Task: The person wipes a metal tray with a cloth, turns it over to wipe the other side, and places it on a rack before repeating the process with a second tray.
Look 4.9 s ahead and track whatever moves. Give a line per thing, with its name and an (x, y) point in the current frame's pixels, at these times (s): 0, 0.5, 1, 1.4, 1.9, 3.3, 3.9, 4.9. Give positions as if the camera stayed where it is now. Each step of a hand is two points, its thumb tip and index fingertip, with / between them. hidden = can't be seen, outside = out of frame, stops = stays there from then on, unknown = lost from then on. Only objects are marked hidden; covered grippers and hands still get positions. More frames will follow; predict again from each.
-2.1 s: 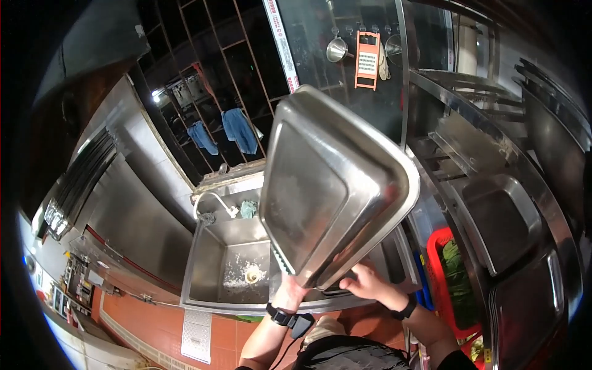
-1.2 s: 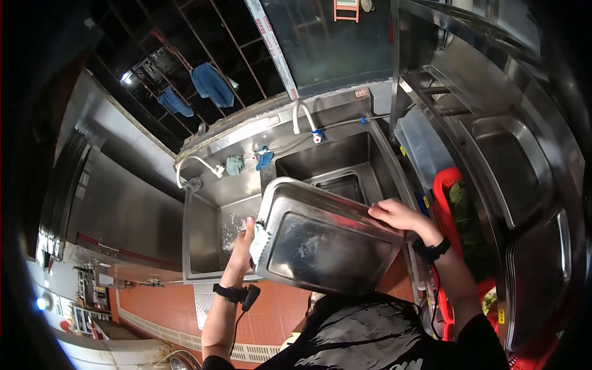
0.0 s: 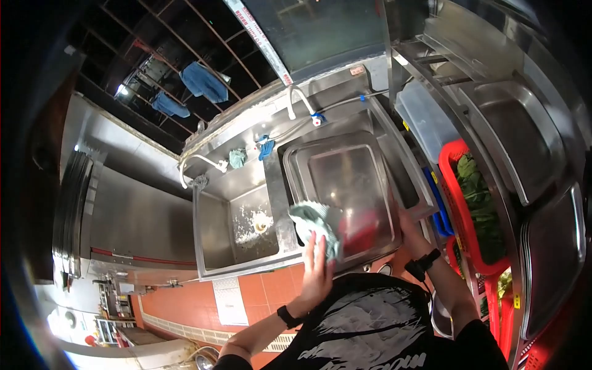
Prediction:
shiny steel tray: (344, 199) (339, 173) (345, 125) (307, 127) (335, 119) (306, 155) (309, 143) (329, 230)
pale green cloth: (316, 228) (280, 151) (296, 237) (280, 202) (279, 181) (266, 150) (309, 149) hidden
left hand: (331, 260)/(324, 237) (284, 176)/(267, 157) (275, 240)/(273, 226) (276, 208)/(255, 189) (285, 194)/(255, 174) (282, 163)/(235, 139) (331, 187)/(323, 145) (242, 273)/(249, 282)
right hand: (397, 200)/(383, 211) (397, 181)/(382, 193) (413, 152)/(397, 159) (387, 168)/(371, 177) (421, 170)/(399, 182) (380, 198)/(383, 207) (380, 195)/(372, 194) (391, 183)/(394, 185)

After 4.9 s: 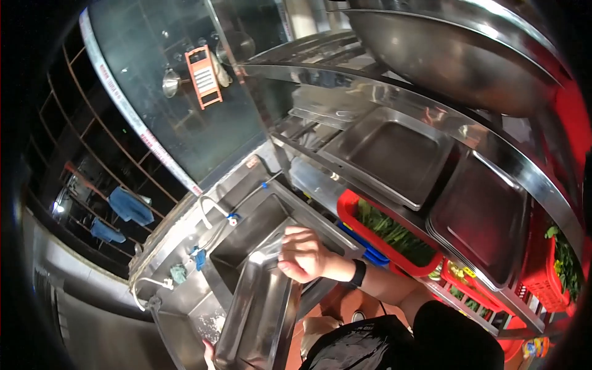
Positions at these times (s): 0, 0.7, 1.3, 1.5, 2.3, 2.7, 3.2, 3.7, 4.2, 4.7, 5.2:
shiny steel tray: (261, 310) (340, 228) (485, 233) (485, 226) (481, 214) (481, 214) hidden hidden hidden hidden hidden
pale green cloth: hidden hidden (417, 273) (418, 267) (327, 301) (249, 323) (258, 334) (253, 316) (248, 314) (259, 346) (250, 326)
dark metal tray: (281, 265) (281, 265) (281, 265) (281, 265) (281, 265) (281, 265) (280, 268) (286, 269) (267, 260) (295, 296) (299, 311)
left hand: (216, 365)/outside (268, 287)/(270, 271) (450, 211)/(444, 201) (455, 221)/(444, 208) (330, 264)/(338, 270) (223, 315)/(239, 309) (242, 326)/(254, 322) (242, 314)/(249, 309) (232, 308)/(243, 305) (237, 342)/(242, 340) (227, 325)/(238, 318)
right hand: (277, 263)/(283, 262) (430, 331)/(429, 284) (494, 309)/(510, 302) (497, 298)/(511, 290) (390, 305)/(393, 290) (322, 288)/(324, 284) (303, 261)/(307, 257) (311, 264)/(316, 260) (294, 256)/(294, 256) (328, 285)/(332, 281) (332, 300)/(337, 301)

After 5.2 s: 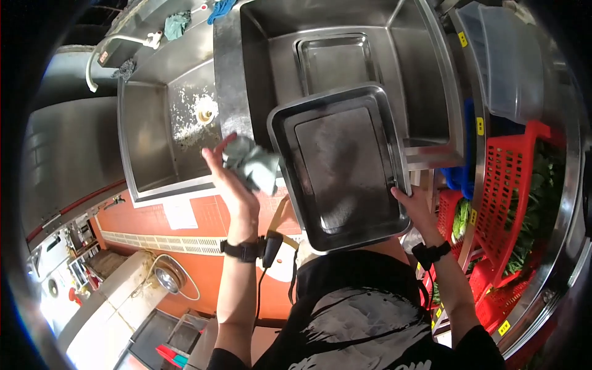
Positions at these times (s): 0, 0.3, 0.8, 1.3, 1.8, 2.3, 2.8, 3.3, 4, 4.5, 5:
pale green cloth: (252, 165) (283, 125) (315, 223) (287, 130) (317, 227) (292, 131) (306, 211) (313, 214) (330, 212) (338, 216) (307, 207)
dark metal tray: (340, 167) (343, 167) (341, 163) (343, 164) (340, 159) (347, 161) (344, 149) (344, 146) stops
left hand: (207, 148)/(235, 135) (286, 121)/(273, 111) (326, 233)/(322, 224) (283, 113)/(284, 92) (314, 219)/(325, 203) (294, 126)/(285, 114) (316, 226)/(314, 215) (331, 230)/(319, 210) (343, 225)/(342, 214) (374, 235)/(381, 216) (330, 222)/(337, 205)
right hand: (393, 188)/(393, 190) (394, 184)/(399, 179) (398, 183)/(408, 172) (398, 179)/(403, 176) (396, 182)/(400, 182) (396, 184)/(400, 182) (389, 180)/(395, 178) (384, 179)/(388, 174) (384, 181)/(385, 174) stops

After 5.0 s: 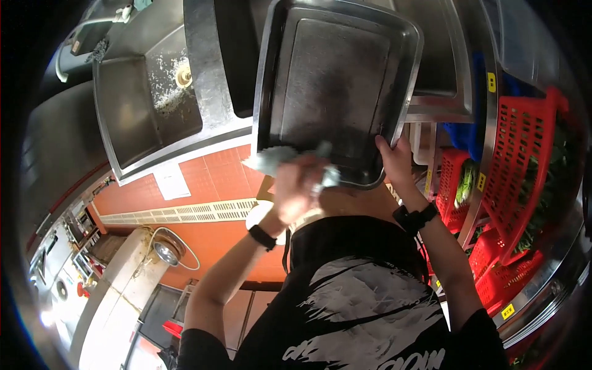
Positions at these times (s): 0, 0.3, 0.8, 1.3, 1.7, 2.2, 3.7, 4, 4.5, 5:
pale green cloth: (291, 165) (269, 156) (235, 70) (325, 42) (250, 77) (236, 104) (291, 39) (246, 49) (236, 78) (392, 60)
dark metal tray: (334, 91) (332, 91) (318, 113) (309, 115) (319, 118) (315, 123) (320, 138) (304, 136) (317, 132) (305, 136)
left hand: (320, 181)/(326, 161) (273, 164)/(274, 143) (230, 58)/(226, 40) (383, 30)/(377, 16) (246, 60)/(240, 46) (223, 89)/(211, 85) (307, 51)/(298, 31) (259, 56)/(247, 36) (244, 74)/(232, 75) (391, 88)/(405, 74)
right hand: (378, 137)/(380, 126) (380, 134)/(383, 124) (382, 142)/(386, 132) (380, 133)/(387, 114) (383, 135)/(390, 126) (383, 138)/(388, 126) (377, 122)/(382, 107) (391, 153)/(400, 142) (388, 145)/(399, 144) (390, 141)/(400, 138)

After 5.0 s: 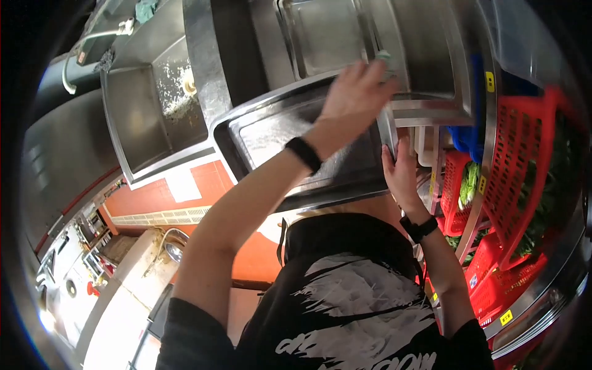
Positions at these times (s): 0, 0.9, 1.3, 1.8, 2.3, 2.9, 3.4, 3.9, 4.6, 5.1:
pale green cloth: (383, 67) (360, 100) (360, 104) (321, 102) (349, 81) (260, 97) (351, 137) (365, 149) (332, 149) (355, 131)
dark metal tray: (303, 143) (304, 145) (305, 143) (311, 139) (312, 135) (322, 127) stops
left hand: (382, 94)/(396, 80) (403, 101)/(413, 62) (363, 133)/(370, 107) (301, 125)/(314, 104) (353, 108)/(348, 93) (271, 111)/(258, 91) (338, 162)/(356, 136) (363, 186)/(374, 166) (319, 177)/(338, 157) (341, 159)/(369, 140)
right hand: (386, 146)/(396, 143) (385, 148)/(393, 143) (386, 147)/(394, 140) (391, 140)/(399, 143) (391, 140)/(397, 136) (398, 134)/(405, 129) (411, 121)/(409, 121) stops

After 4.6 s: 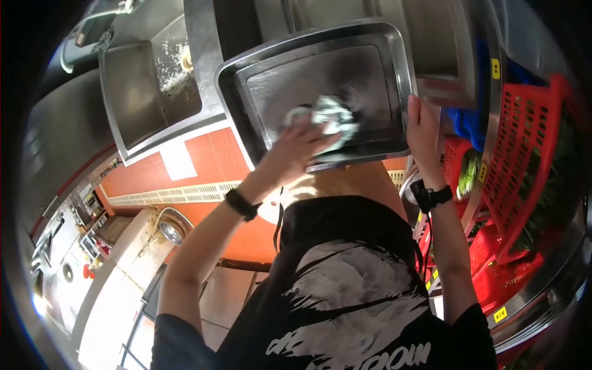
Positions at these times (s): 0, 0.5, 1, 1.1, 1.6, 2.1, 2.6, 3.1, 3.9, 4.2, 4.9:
pale green cloth: (327, 122) (352, 105) (332, 79) (360, 106) (318, 75) (271, 69) (270, 115) (355, 52) (324, 52) (373, 75) (333, 47)
left hand: (313, 151)/(333, 130) (337, 134)/(366, 115) (327, 115)/(356, 95) (345, 137)/(379, 126) (315, 111)/(341, 89) (279, 106)/(292, 75) (265, 148)/(286, 123) (355, 85)/(373, 49) (337, 79)/(343, 44) (370, 107)/(382, 91) (340, 85)/(347, 54)

